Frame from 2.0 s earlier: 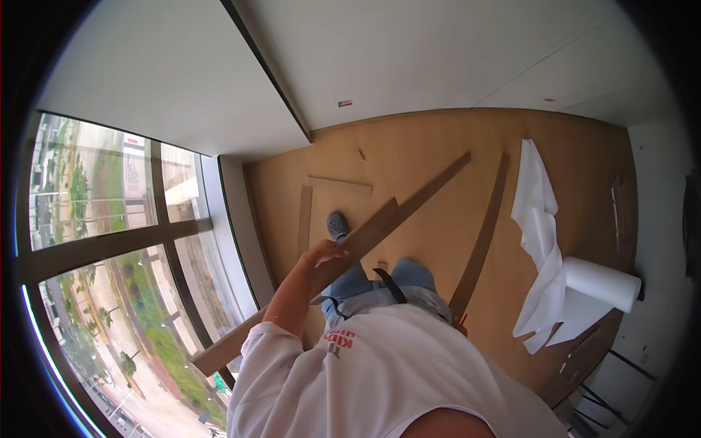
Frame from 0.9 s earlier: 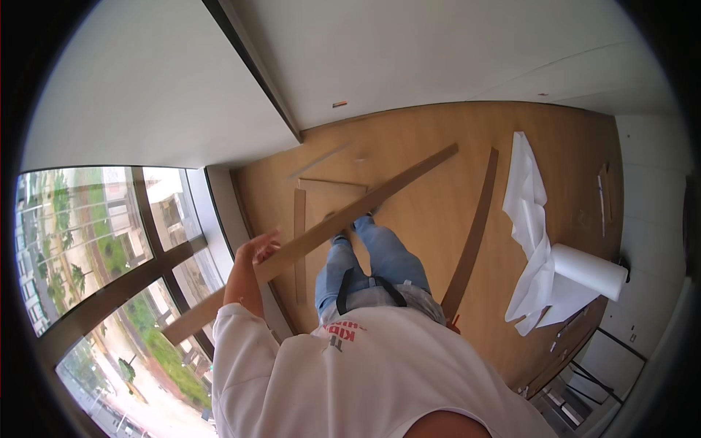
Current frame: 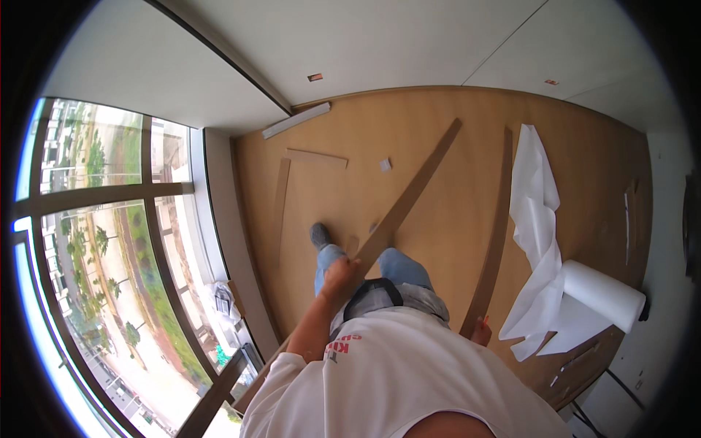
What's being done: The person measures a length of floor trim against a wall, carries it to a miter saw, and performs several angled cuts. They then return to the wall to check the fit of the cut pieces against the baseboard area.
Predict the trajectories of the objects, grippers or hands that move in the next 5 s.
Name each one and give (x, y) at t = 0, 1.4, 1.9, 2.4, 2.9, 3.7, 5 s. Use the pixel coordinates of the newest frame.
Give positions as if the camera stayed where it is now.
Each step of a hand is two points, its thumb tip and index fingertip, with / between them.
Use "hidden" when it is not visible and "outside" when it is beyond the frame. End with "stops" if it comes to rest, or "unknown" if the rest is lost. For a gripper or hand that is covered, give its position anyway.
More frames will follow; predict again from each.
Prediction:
long wood-look trim board: (353, 274) (432, 404) (451, 422) (460, 424) outside outside outside
long wood-look trim board: (490, 268) (461, 322) (448, 320) (435, 381) (397, 427) outside outside
red pencil: (485, 321) (519, 312) (507, 289) (481, 348) (433, 398) outside outside
left hand: (364, 272)/(352, 266) (435, 407)/(438, 410) (444, 420)/(446, 422) (453, 422)/(455, 422) outside outside outside
right hand: (479, 316)/(475, 325) (511, 316)/(521, 315) (501, 298)/(499, 289) (473, 356)/(474, 343) (407, 405)/(409, 394) outside outside

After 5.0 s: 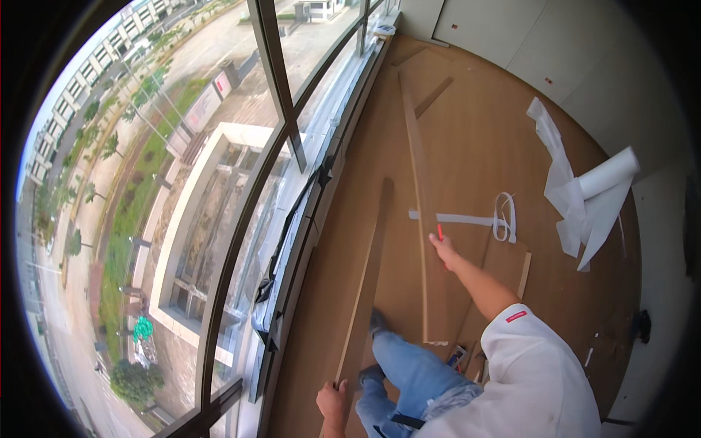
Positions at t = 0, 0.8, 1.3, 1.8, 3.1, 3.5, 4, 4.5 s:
long wood-look trim board: (348, 367) (331, 333) (332, 356) (328, 372) (299, 385) (299, 386) (306, 391) (286, 395)
long wood-look trim board: (427, 214) (333, 275) (317, 315) stops
red pencil: (440, 232) (323, 308) (304, 310) (304, 304) (329, 300) (320, 316) (328, 294) (311, 308)
left hand: (346, 382)/(336, 388) (317, 381)/(312, 378) (327, 378)/(320, 373) (330, 375)/(322, 372) (298, 394)/(293, 391) (297, 393)/(296, 391) (305, 398)/(305, 397) (286, 407)/(280, 412)
right hand: (430, 234)/(432, 243) (314, 303)/(312, 297) (310, 307)/(304, 308) (301, 300)/(300, 296) (332, 297)/(329, 296) (324, 313)/(319, 312) (330, 291)/(327, 290) (313, 308)/(312, 304)

